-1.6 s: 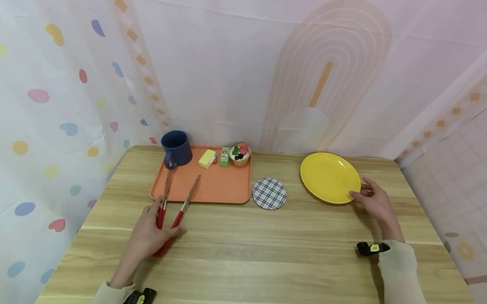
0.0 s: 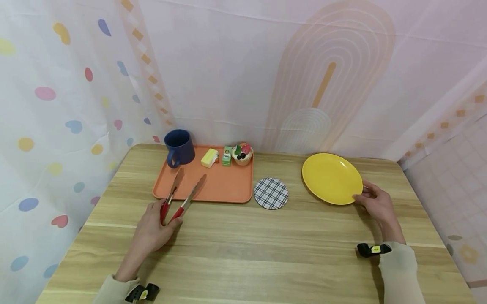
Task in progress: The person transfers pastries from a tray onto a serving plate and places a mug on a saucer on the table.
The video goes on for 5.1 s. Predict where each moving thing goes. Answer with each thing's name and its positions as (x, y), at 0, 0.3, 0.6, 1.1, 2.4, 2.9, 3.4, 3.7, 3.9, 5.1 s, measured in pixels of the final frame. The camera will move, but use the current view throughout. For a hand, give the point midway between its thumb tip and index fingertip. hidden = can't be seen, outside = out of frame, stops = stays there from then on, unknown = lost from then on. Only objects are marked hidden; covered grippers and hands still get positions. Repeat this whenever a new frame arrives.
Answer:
red-handled metal tongs: (177, 204) (178, 201) (181, 196) (184, 191) (193, 178) (194, 177) (193, 176) (193, 176) (193, 176) (198, 175)
left hand: (164, 207) (166, 204) (171, 200) (174, 193) (182, 180) (184, 180) (183, 179) (183, 179) (184, 178) (189, 179)

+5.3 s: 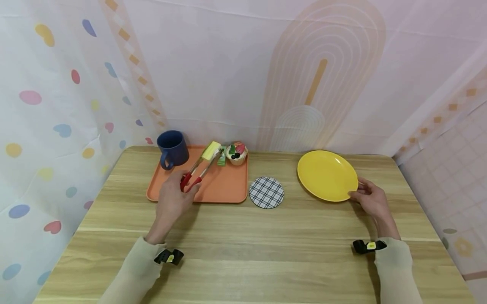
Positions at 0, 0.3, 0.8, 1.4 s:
red-handled metal tongs: (194, 176) (199, 175) (208, 174) (216, 173)
yellow cake slice: (212, 151) (216, 151) (225, 151) (234, 150)
left hand: (185, 180) (190, 179) (198, 178) (207, 177)

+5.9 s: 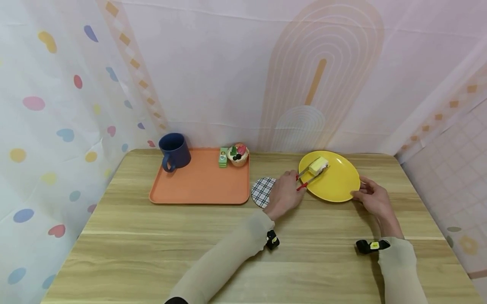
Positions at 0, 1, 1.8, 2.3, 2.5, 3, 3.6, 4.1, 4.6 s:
red-handled metal tongs: (304, 179) (306, 181) (308, 181) (308, 182) (306, 181) (301, 180) (299, 179) (295, 179) (289, 180)
left hand: (289, 181) (291, 184) (294, 185) (294, 185) (292, 184) (287, 182) (285, 183) (281, 183) (276, 182)

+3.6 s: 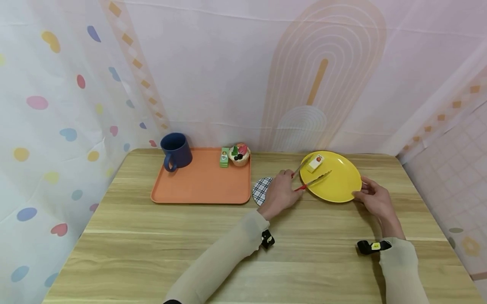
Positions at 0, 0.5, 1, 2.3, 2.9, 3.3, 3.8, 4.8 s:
red-handled metal tongs: (301, 179) (297, 179) (290, 180) (261, 183) (247, 185) (239, 186) (230, 186) (212, 188)
left hand: (287, 183) (282, 183) (277, 182) (250, 187) (237, 187) (229, 188) (220, 189) (202, 192)

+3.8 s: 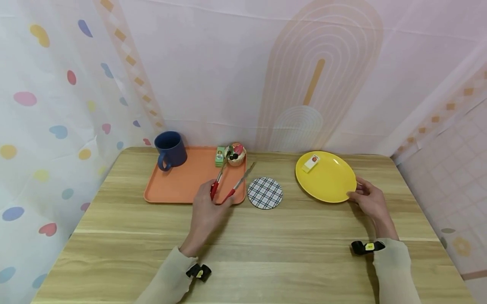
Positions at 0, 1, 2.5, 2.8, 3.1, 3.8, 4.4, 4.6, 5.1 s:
red-handled metal tongs: (225, 186) (207, 188) (203, 181) (204, 178) (204, 177) (204, 176) (201, 175) stops
left hand: (215, 189) (197, 192) (191, 185) (192, 183) (193, 182) (193, 182) (192, 184) (191, 183) (190, 180)

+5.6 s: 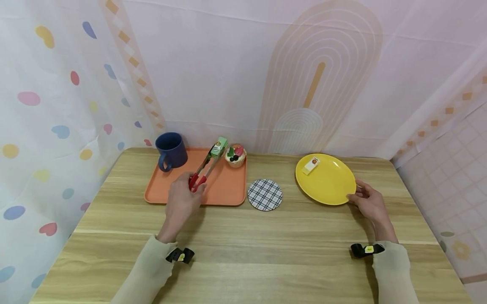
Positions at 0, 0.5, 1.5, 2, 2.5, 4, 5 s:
red-handled metal tongs: (202, 174) (209, 174) (225, 177) (236, 178) (246, 183) (272, 185) (288, 186)
green cake slice: (219, 148) (228, 146) (246, 150) (257, 154) (268, 160) (294, 164) (312, 167)
left hand: (191, 179) (199, 179) (214, 182) (224, 185) (233, 190) (258, 190) (275, 191)

